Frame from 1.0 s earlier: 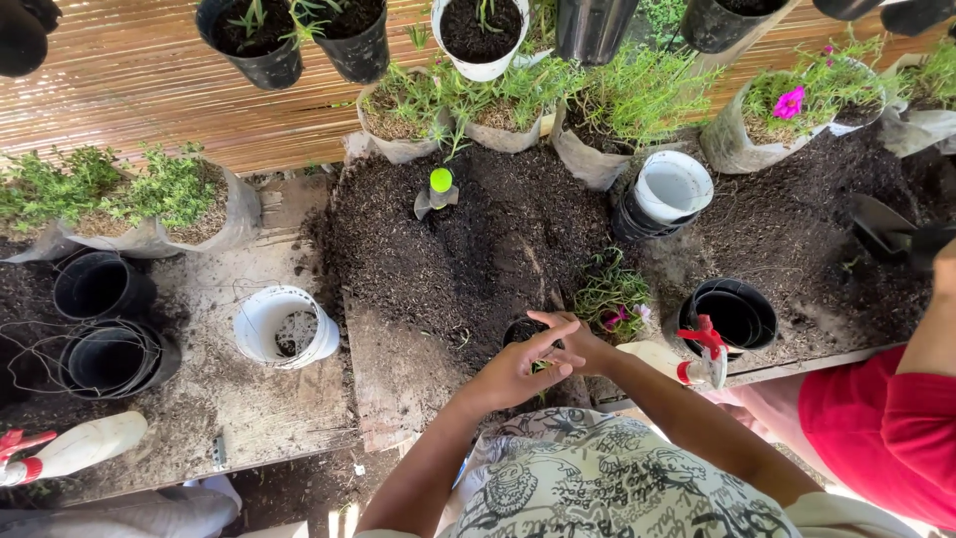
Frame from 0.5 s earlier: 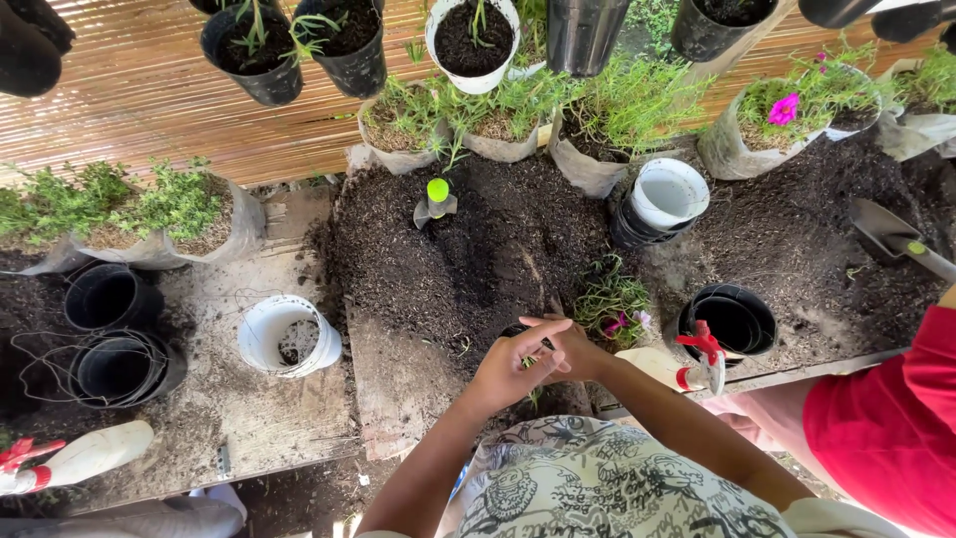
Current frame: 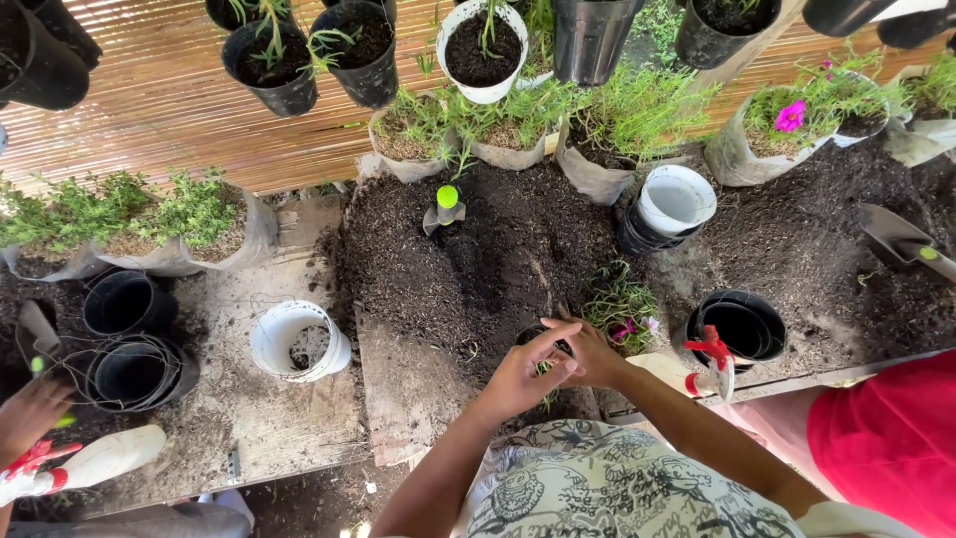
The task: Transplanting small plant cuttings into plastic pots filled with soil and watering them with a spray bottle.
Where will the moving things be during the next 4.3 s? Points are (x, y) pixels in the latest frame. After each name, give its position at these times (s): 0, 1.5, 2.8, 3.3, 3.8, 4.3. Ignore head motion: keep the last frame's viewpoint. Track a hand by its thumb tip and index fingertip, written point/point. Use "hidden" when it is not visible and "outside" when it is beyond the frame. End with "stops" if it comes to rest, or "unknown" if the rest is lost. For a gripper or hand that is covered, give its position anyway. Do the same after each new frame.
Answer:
small green plant cutting: (545, 389) (545, 389) (547, 371) stops
left hand: (571, 358)/(578, 321) (536, 362)/(546, 353) (544, 382)/(513, 337) (541, 373)/(516, 328) (533, 373)/(518, 324) (533, 382)/(523, 321)
right hand: (546, 386)/(546, 319) (543, 358)/(533, 361) (547, 345)/(543, 362) (546, 351)/(540, 359) (545, 349)/(537, 354) (544, 357)/(544, 370)

